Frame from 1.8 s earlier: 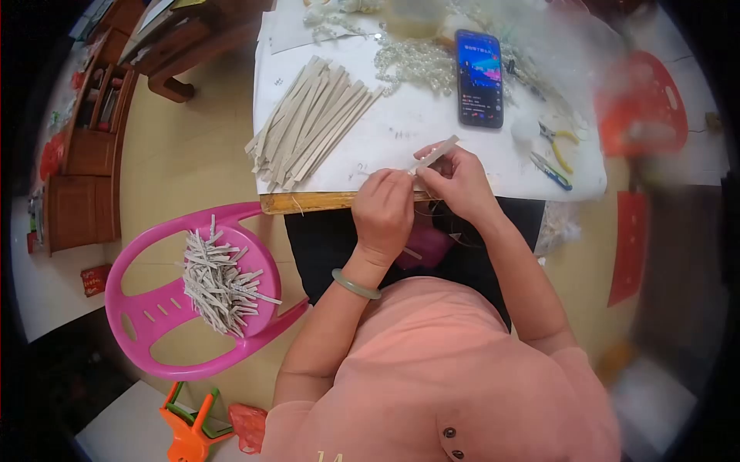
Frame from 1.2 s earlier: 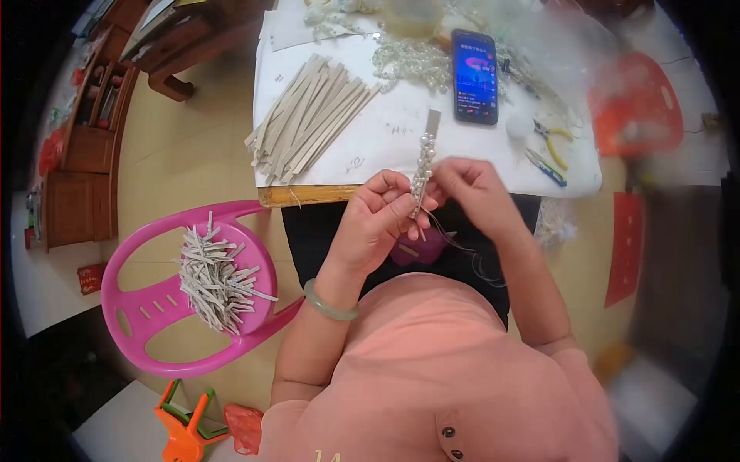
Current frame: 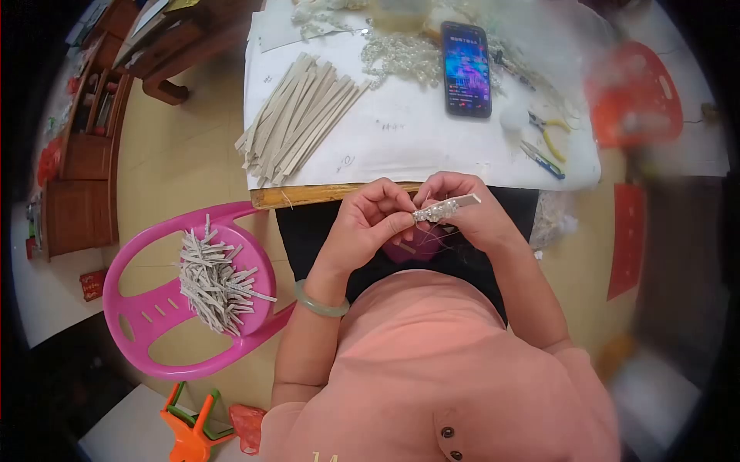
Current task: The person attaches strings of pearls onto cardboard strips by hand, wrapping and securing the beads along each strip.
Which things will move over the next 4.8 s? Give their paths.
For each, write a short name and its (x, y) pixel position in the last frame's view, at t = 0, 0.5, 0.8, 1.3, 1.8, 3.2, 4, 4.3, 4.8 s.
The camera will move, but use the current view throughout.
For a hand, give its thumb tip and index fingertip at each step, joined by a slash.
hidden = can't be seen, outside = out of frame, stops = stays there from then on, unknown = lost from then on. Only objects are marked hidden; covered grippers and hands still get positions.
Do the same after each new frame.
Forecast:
grey strip with threaded pearls: (432, 213) (374, 167) (308, 163) (395, 182) (406, 184) (429, 183) (420, 186) (426, 186) (425, 191)
left hand: (412, 217)/(409, 208) (371, 197)/(371, 184) (298, 181)/(297, 166) (388, 203)/(382, 192) (392, 202)/(391, 191) (408, 207)/(417, 190) (407, 209)/(417, 201) (407, 202)/(419, 205) (397, 194)/(414, 209)
right hand: (424, 208)/(420, 204) (543, 143)/(538, 137) (607, 181)/(603, 178) (407, 179)/(406, 173) (420, 176)/(420, 173) (442, 178)/(442, 175) (438, 188)/(437, 181) (436, 190)/(435, 180) (434, 195)/(434, 177)

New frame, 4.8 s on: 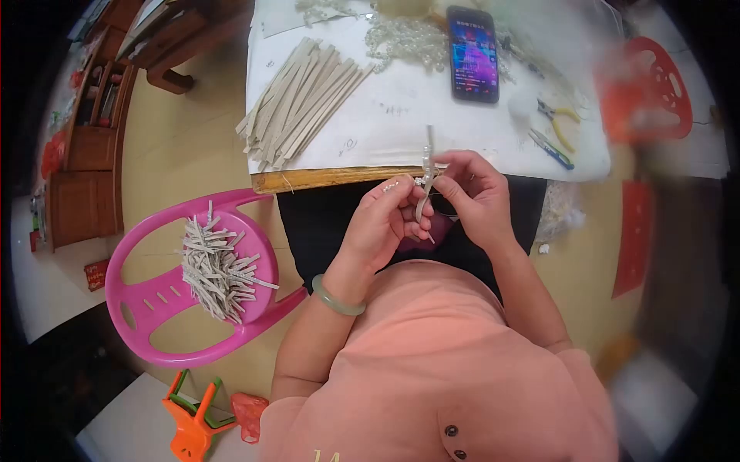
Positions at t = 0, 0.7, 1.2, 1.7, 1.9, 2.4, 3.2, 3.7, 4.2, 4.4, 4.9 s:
grey strip with threaded pearls: (429, 174) (425, 171) (423, 170) (407, 162) (406, 162) (411, 160) (428, 177) (426, 176) (428, 179) (425, 180) (418, 163)
left hand: (400, 178)/(418, 194) (396, 176)/(420, 185) (393, 173)/(418, 181) (373, 167)/(397, 179) (372, 166)/(393, 178) (389, 167)/(404, 171) (411, 186)/(413, 185) (413, 189)/(410, 186) (418, 191)/(415, 180) (418, 190)/(418, 183) (398, 188)/(406, 182)
right hand: (438, 178)/(438, 160) (434, 195)/(431, 187) (451, 189)/(444, 178) (640, 183)/(637, 173) (657, 215)/(656, 207) (567, 174)/(566, 169) (436, 161)/(432, 159) (431, 163)/(428, 159) (431, 170)/(430, 164) (430, 172)/(427, 166) (445, 154)/(441, 153)

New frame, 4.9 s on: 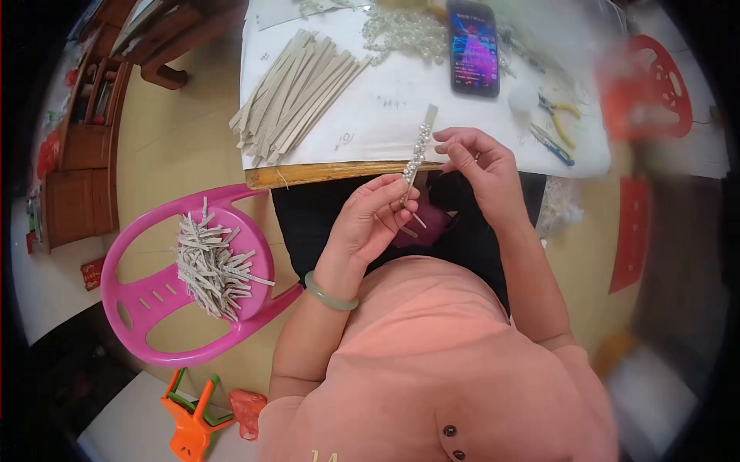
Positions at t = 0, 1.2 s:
right hand: (445, 148)/(441, 147) (428, 185)/(424, 173)

